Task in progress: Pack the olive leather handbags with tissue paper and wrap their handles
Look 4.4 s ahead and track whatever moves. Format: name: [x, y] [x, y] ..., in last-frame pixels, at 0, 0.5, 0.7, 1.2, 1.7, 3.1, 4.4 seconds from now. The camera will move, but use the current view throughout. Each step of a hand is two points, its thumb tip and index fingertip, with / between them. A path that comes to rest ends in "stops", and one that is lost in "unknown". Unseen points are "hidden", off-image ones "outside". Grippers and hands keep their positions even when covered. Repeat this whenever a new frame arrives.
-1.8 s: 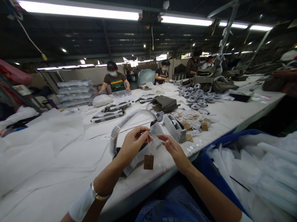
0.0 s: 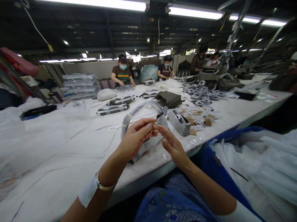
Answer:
olive handbag wrapped in tissue: [142, 143] [137, 142] [134, 145] [128, 143] [128, 143] [143, 133] [149, 124]
brown hang tag with string: [149, 147] [161, 161] [153, 148] [145, 141] [140, 143] [118, 166] [128, 165]
left hand: [153, 125]/[156, 121] [117, 129]/[120, 124] [119, 126]/[122, 122] [120, 127]/[122, 123] [114, 138]/[111, 126] [115, 167]/[109, 164] [136, 105]/[138, 117]
right hand: [160, 141]/[157, 130] [147, 139]/[145, 140] [136, 132]/[136, 135] [131, 134]/[129, 129] [134, 145]/[133, 145] [128, 146]/[124, 138] [173, 106]/[175, 101]

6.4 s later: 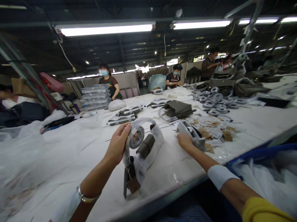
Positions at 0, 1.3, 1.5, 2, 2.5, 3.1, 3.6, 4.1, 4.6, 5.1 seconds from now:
olive handbag wrapped in tissue: [144, 154] [147, 163] [147, 162] [150, 162] [152, 160] [151, 161] [151, 163] [149, 161] [151, 157] [152, 155]
coiled wrapped shoulder strap: [136, 137] [150, 134] stops
left hand: [131, 125]/[133, 123] [147, 136]/[148, 129] [148, 137]/[149, 130] [151, 141]/[153, 130] [152, 142]/[149, 126] [150, 142]/[135, 128] [151, 145]/[147, 138] [148, 143]/[145, 137] [149, 146]/[150, 138] [146, 151]/[148, 141]

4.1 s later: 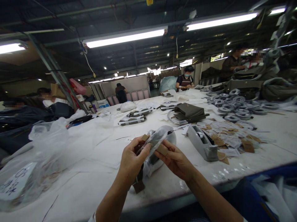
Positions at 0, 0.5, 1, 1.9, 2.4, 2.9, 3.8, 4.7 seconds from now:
olive handbag wrapped in tissue: [151, 160] [154, 157] [156, 155] [153, 160] [155, 155] [155, 155] [154, 156] [154, 159]
left hand: [151, 144]/[150, 138] [152, 147]/[153, 139] [149, 151]/[152, 142] [151, 149]/[150, 140] [151, 143]/[146, 138] [150, 143]/[146, 138] [153, 149]/[151, 142] [152, 151]/[153, 146]
right hand: [163, 151]/[158, 137] [156, 146]/[158, 142] [153, 146]/[156, 140] [155, 147]/[155, 139] [204, 139]/[205, 141] [213, 145]/[212, 146] [154, 145]/[157, 153] [155, 150]/[155, 153]

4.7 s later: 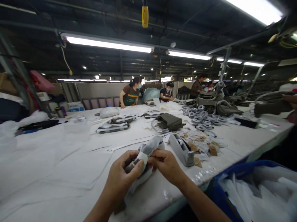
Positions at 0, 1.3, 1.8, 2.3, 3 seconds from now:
olive handbag wrapped in tissue: [142, 170] [139, 168] [130, 113] [130, 122] [130, 122]
coiled wrapped shoulder strap: [145, 150] [144, 162] [130, 103] hidden hidden
left hand: [143, 161]/[142, 156] [126, 183]/[121, 184] [118, 115]/[117, 117] [141, 141]/[139, 139] [142, 145]/[143, 145]
right hand: [146, 159]/[144, 163] [163, 175]/[161, 174] unknown

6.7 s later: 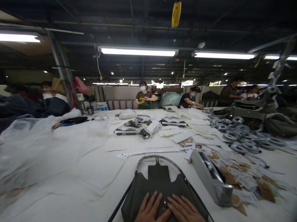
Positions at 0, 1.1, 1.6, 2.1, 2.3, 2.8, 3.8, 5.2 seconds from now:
olive handbag with gold clasp: [160, 194] [164, 193] [159, 197] [154, 202] [152, 204] [175, 221] [163, 208] [162, 200]
white tissue paper sheet: hidden [101, 176] [93, 184] [92, 175] [102, 168] [152, 204] [157, 197] [162, 196]
left hand: [163, 218]/[171, 210] outside/[168, 208] unknown

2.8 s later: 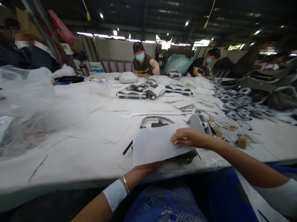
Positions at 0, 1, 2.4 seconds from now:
olive handbag with gold clasp: [172, 154] [163, 148] [163, 143]
white tissue paper sheet: [157, 144] [159, 142] [163, 141]
right hand: [173, 141]/[170, 142] [165, 148]/[159, 140] [169, 149]/[165, 149]

